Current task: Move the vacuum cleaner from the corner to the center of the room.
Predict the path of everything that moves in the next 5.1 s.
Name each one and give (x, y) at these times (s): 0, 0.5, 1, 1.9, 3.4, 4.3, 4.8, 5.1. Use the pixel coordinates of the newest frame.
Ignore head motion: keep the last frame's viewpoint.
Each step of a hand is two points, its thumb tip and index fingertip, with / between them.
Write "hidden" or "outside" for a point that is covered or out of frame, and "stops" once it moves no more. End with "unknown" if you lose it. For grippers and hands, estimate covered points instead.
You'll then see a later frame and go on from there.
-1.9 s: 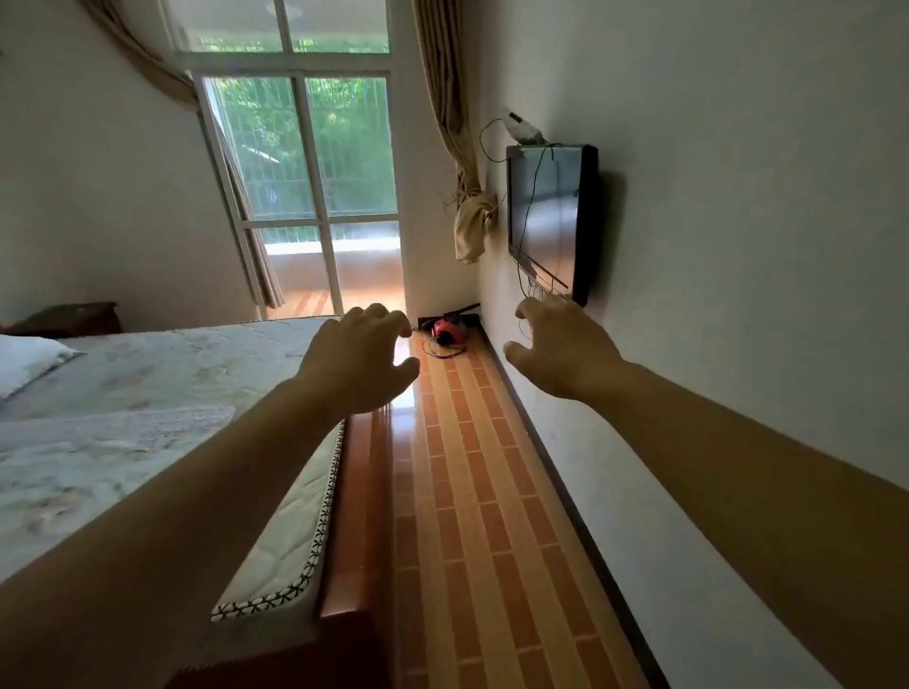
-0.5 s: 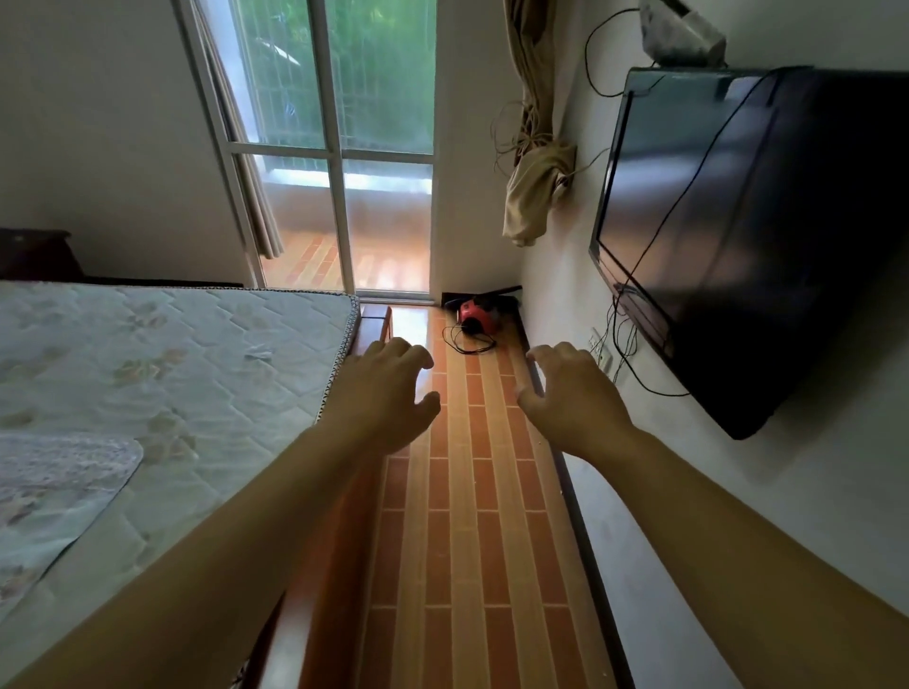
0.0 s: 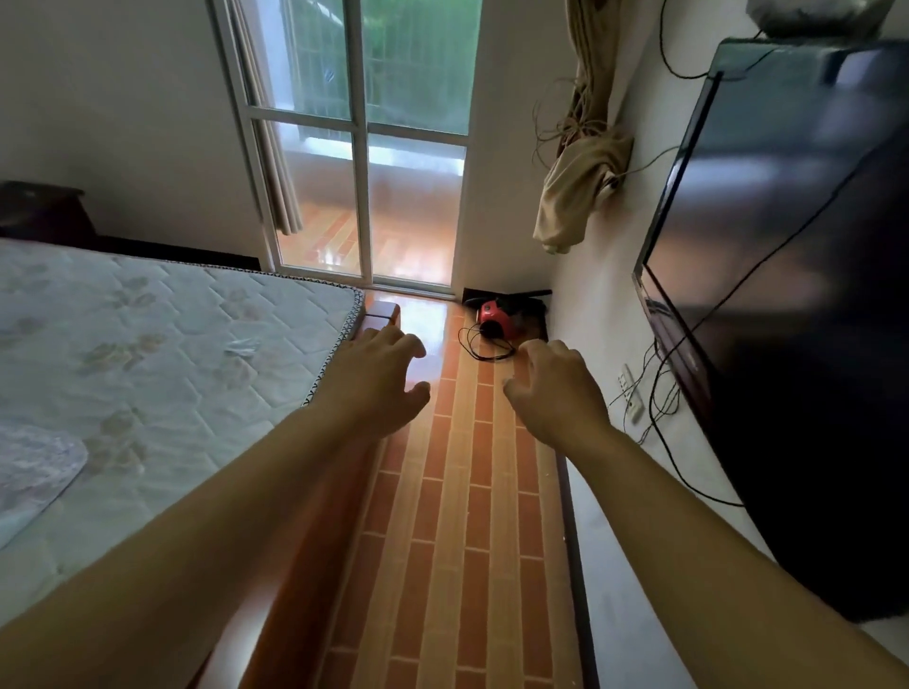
left hand: (433, 382)/(425, 348) (405, 297)/(401, 280) (425, 256)/(423, 244) (436, 216)/(434, 211) (444, 196)/(446, 196) (451, 194)/(455, 195) (451, 204)/(457, 208) (454, 216)/(460, 220)
right hand: (508, 375)/(523, 346) (450, 286)/(463, 269) (461, 253)/(471, 245) (472, 218)/(479, 217) (470, 204)/(475, 208) (477, 214)/(482, 219) (461, 220)/(464, 226) (467, 233)/(471, 239)

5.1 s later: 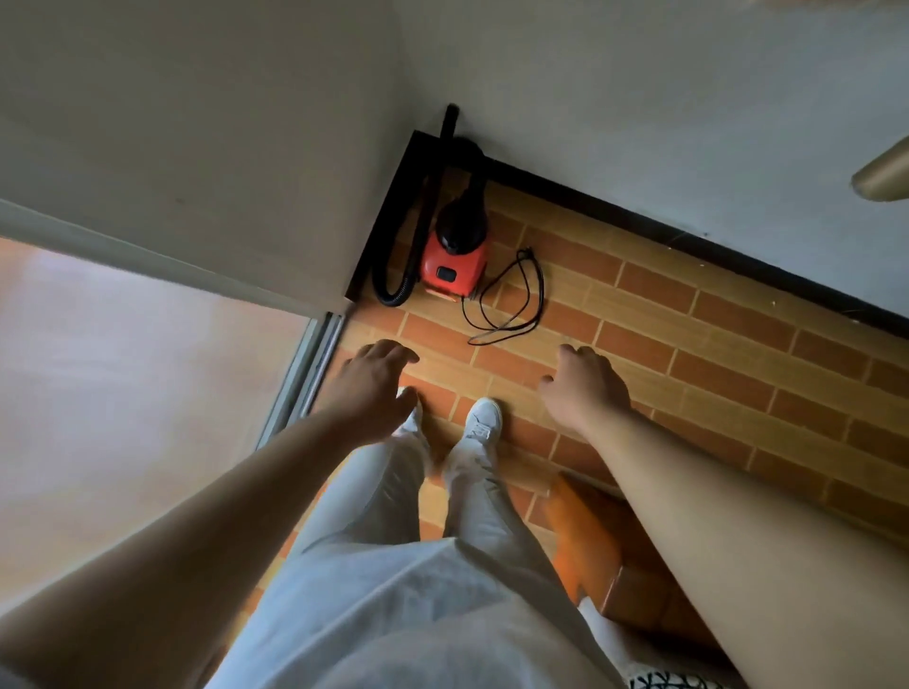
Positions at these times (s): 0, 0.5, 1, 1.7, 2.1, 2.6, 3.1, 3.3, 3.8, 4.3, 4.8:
black power cord with plug: (508, 298) (508, 298) (508, 298) (508, 298) (513, 291) (505, 298) (503, 300) (506, 297) (510, 288) (516, 285) (497, 278)
left hand: (415, 386)/(416, 354) (405, 340)/(408, 325) (414, 306)/(419, 292) (490, 326)/(497, 302) (489, 339)/(502, 310) (480, 335)/(482, 329) (484, 331)/(485, 327) (492, 327)/(491, 327) (501, 324)/(501, 314) (500, 294)/(508, 261) (455, 279)/(467, 248)
right hand: (547, 371)/(560, 357) (520, 340)/(537, 337) (488, 299)/(502, 294) (514, 309)/(534, 310) (515, 311)/(527, 312) (520, 309)/(522, 315) (522, 312)/(527, 316) (525, 311)/(533, 316) (520, 287)/(519, 289) (506, 268)/(500, 269) (486, 251)/(482, 254)

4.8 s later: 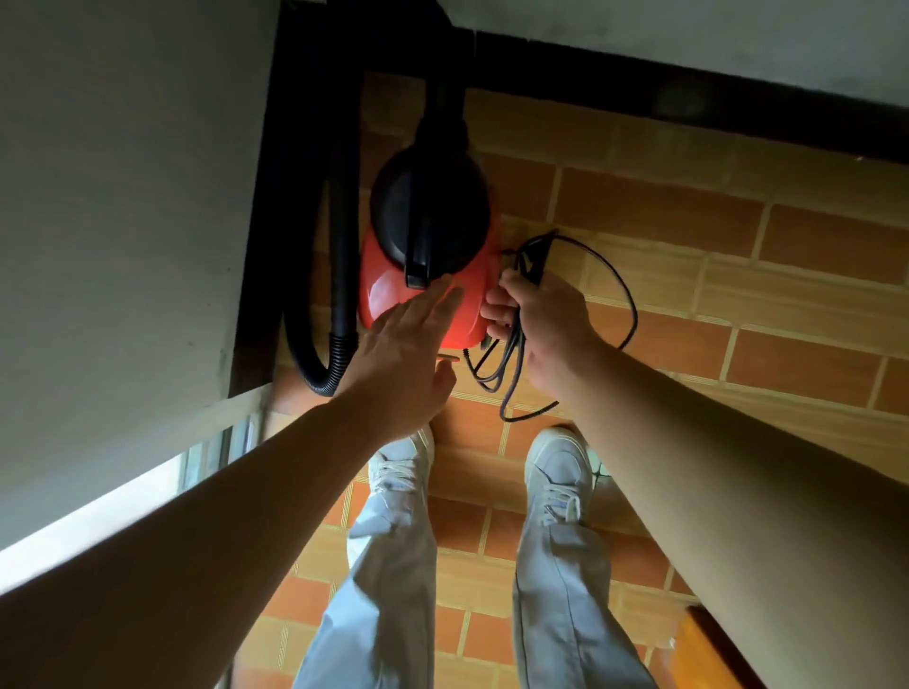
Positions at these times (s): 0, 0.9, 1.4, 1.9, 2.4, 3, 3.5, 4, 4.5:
red and black vacuum cleaner: (428, 244) (428, 244) (432, 250) (432, 251) (436, 302) (476, 460) hidden hidden hidden
black power cord with plug: (537, 320) (515, 277) (522, 268) (524, 269) (553, 304) (765, 542) hidden hidden hidden
black vacuum hose with wand: (344, 213) (344, 213) (362, 150) (357, 149) (389, 171) (432, 212) hidden hidden hidden
left hand: (444, 363)/(457, 282) (388, 276)/(371, 212) (357, 268)/(338, 199) (357, 270)/(331, 187) (361, 275)/(353, 241) (354, 478)/(345, 387) unknown
right hand: (505, 276)/(497, 285) (402, 219)/(447, 220) (397, 234)/(408, 233) (397, 225)/(407, 228) (403, 265)/(423, 270) (429, 415)/(449, 433) unknown

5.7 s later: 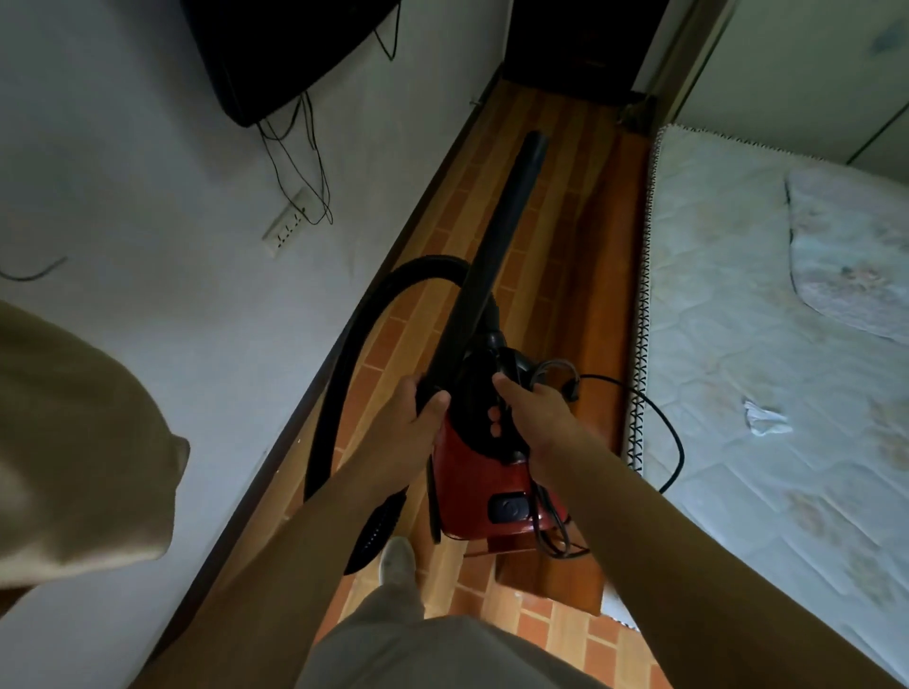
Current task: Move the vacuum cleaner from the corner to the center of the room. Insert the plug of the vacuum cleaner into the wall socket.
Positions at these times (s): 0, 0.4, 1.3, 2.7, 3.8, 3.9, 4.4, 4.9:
red and black vacuum cleaner: (490, 448) (502, 375) (533, 247) (511, 252) (496, 289) stops
black power cord with plug: (589, 440) (587, 362) (599, 214) (542, 228) (523, 276) stops
black vacuum hose with wand: (469, 305) (497, 249) (501, 143) (494, 201) (490, 243) (491, 246) (497, 255) (501, 261)
left hand: (443, 390)/(439, 379) (466, 302)/(464, 296) (490, 172)/(492, 177) (493, 214)/(486, 219) (484, 257)/(480, 259) (485, 259)/(479, 262) (488, 266)/(482, 270) (489, 263)/(479, 273)
right hand: (494, 374)/(488, 389) (516, 300)/(511, 319) (545, 190)/(541, 204) (516, 224)/(515, 232) (499, 269)/(498, 276) (499, 272)/(499, 278) (513, 278)/(507, 277) (516, 275)/(511, 275)

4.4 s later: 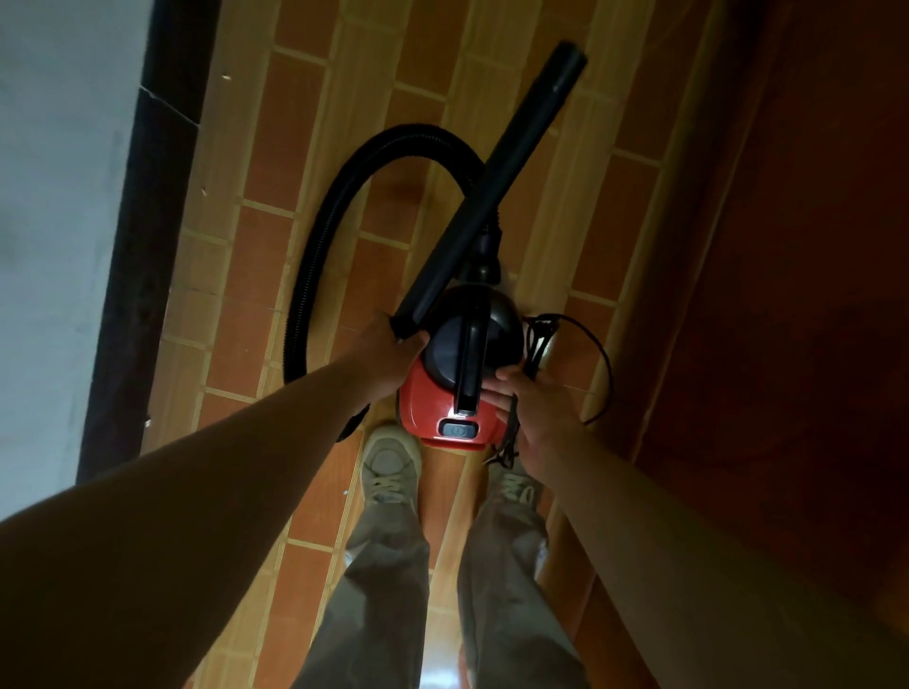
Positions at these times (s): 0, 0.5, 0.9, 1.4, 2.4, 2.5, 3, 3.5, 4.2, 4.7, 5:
black power cord with plug: (543, 372) (547, 376) (552, 384) (598, 391) (633, 386) (638, 387) (663, 397) (692, 369) (755, 331) (691, 358) (677, 356)
black vacuum hose with wand: (462, 234) (481, 243) (472, 253) (478, 272) (522, 298) stops
left hand: (423, 328)/(407, 323) (430, 301)/(403, 312) (416, 294)/(410, 311) (427, 293)/(419, 293) (652, 359)/(636, 367) (638, 356)/(628, 357) (585, 328)/(596, 330) (621, 325)/(613, 328) (619, 337)/(627, 331) (619, 284)/(611, 279) (629, 281)/(639, 261)
right hand: (507, 378)/(488, 381) (519, 368)/(501, 373) (541, 366)/(525, 366) (615, 392)/(609, 384) (660, 382)/(641, 378) (678, 377)/(663, 377) (785, 414)/(763, 407) (894, 322)/(859, 303) outside (860, 335)/(834, 321) (762, 374)/(737, 366)

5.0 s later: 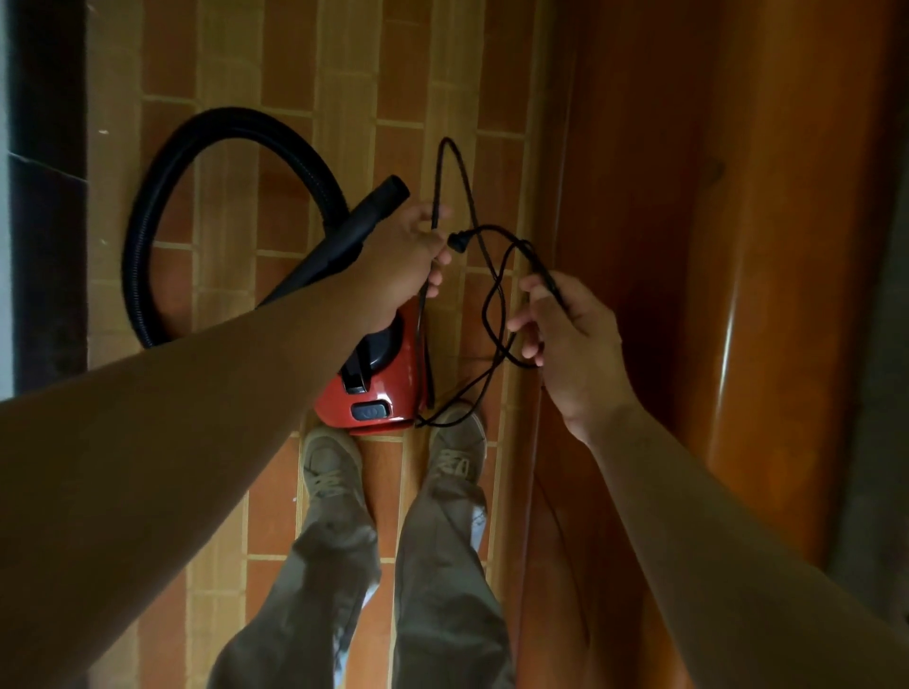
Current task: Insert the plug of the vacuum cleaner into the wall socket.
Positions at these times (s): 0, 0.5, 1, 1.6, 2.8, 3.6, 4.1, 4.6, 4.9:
black power cord with plug: (486, 291) (482, 287) (489, 251) (540, 199) (669, 155) hidden hidden hidden hidden
left hand: (441, 235)/(451, 216) (472, 196)/(491, 226) (461, 73)/(491, 118) outside/(411, 30) (516, 89)/(526, 106) unknown
right hand: (538, 288)/(514, 285) (507, 242)/(490, 232) (541, 183)/(517, 179) (843, 43)/(724, 56) unknown

